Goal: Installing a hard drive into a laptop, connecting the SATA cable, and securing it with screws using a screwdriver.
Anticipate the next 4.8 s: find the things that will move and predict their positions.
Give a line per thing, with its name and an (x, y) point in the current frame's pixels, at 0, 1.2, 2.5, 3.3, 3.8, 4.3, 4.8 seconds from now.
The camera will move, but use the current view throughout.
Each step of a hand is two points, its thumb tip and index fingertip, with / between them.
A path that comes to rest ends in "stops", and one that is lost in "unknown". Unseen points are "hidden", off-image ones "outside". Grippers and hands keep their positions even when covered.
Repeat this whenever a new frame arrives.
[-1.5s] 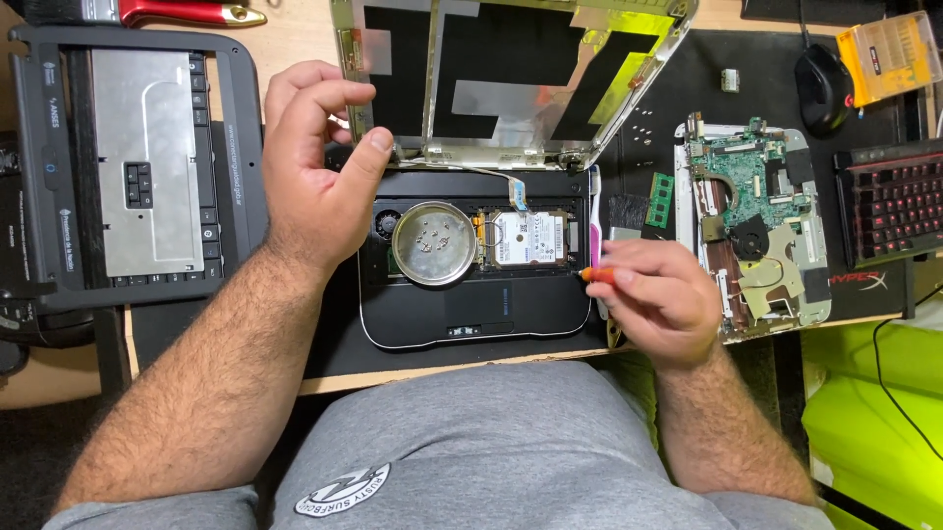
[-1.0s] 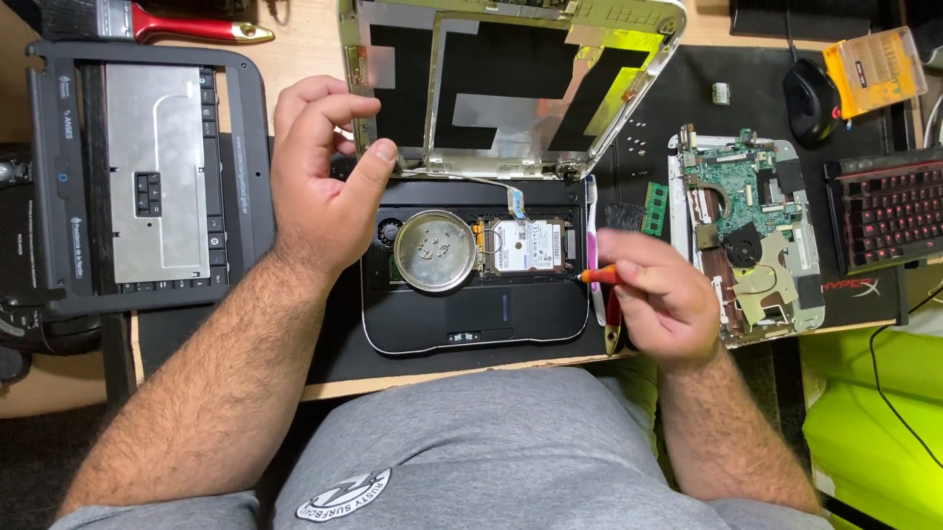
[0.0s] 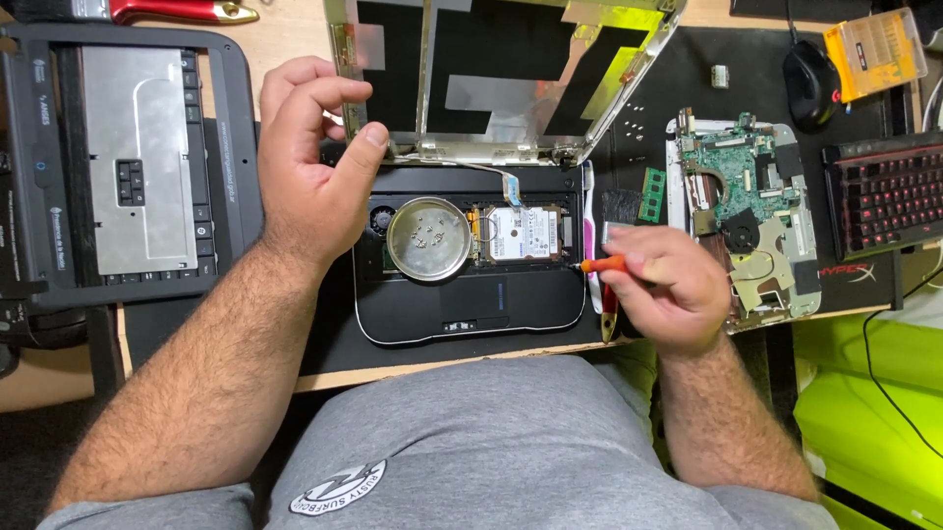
orange-handled screwdriver: (606, 264) (603, 264) (602, 271) (642, 294) (624, 272) (629, 252) (499, 221)
left hand: (373, 128)/(367, 94) (377, 128)/(371, 97) (379, 132)/(370, 98) (385, 136)/(375, 100) (388, 137)/(378, 103) (387, 137)/(375, 100) (360, 120)/(346, 92)
right hand: (603, 276)/(624, 281) (601, 278)/(619, 269) (596, 285)/(615, 275) (617, 310)/(614, 279) (606, 283)/(610, 254) (609, 259)/(614, 235) (508, 246)/(502, 194)

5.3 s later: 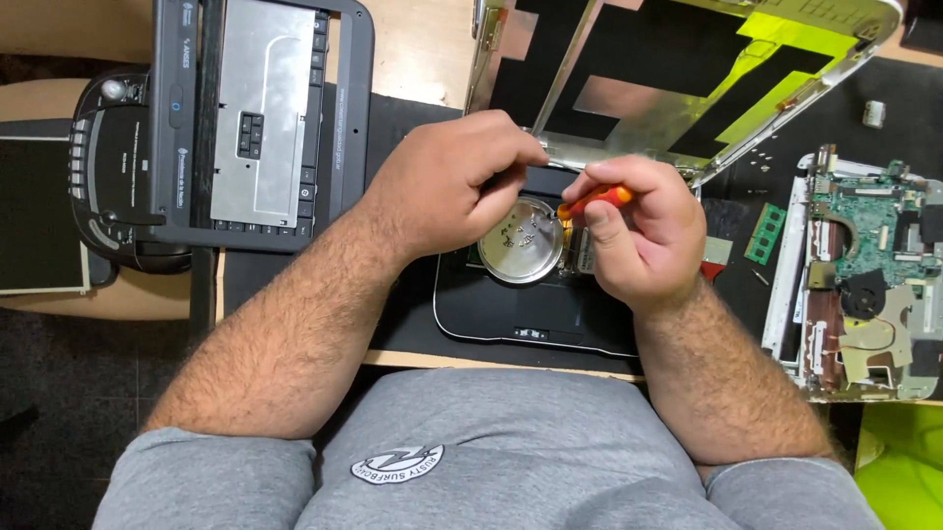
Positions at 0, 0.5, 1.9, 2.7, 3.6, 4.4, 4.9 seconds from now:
orange-handled screwdriver: (592, 203) (578, 216) (612, 216) (615, 221) (610, 224) (665, 248) (626, 259)
round metal screw dish: (520, 240) (520, 240) (520, 240) (520, 240) (520, 240) (518, 238) (491, 231)
left hand: (514, 174)/(537, 166) (496, 184)/(528, 173) (539, 231)/(532, 222) (544, 222)/(537, 223) (546, 226)/(536, 226) (520, 216)/(522, 192) (474, 198)/(470, 200)
right hand: (592, 204)/(591, 171) (580, 216)/(578, 185) (649, 212)/(645, 181) (656, 223)/(653, 189) (626, 232)/(631, 194) (663, 273)/(715, 225) (615, 280)/(643, 242)

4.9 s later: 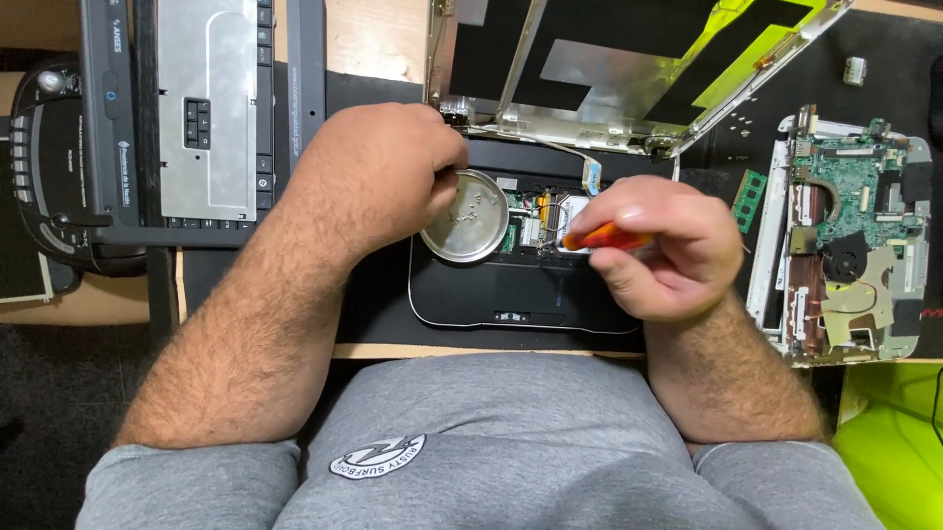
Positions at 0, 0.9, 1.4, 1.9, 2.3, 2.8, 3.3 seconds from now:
orange-handled screwdriver: (601, 238) (554, 250) (549, 260) stops
left hand: (445, 181)/(441, 184) (475, 124)/(465, 134) (465, 92)/(451, 118) (459, 77)/(454, 100) (459, 81)/(458, 104) stops
right hand: (592, 260)/(618, 220) (537, 266)/(540, 234) (544, 279)/(520, 260) (534, 290)/(549, 275) (528, 275)/(546, 270) (530, 277)/(540, 276) (535, 274)/(556, 274)

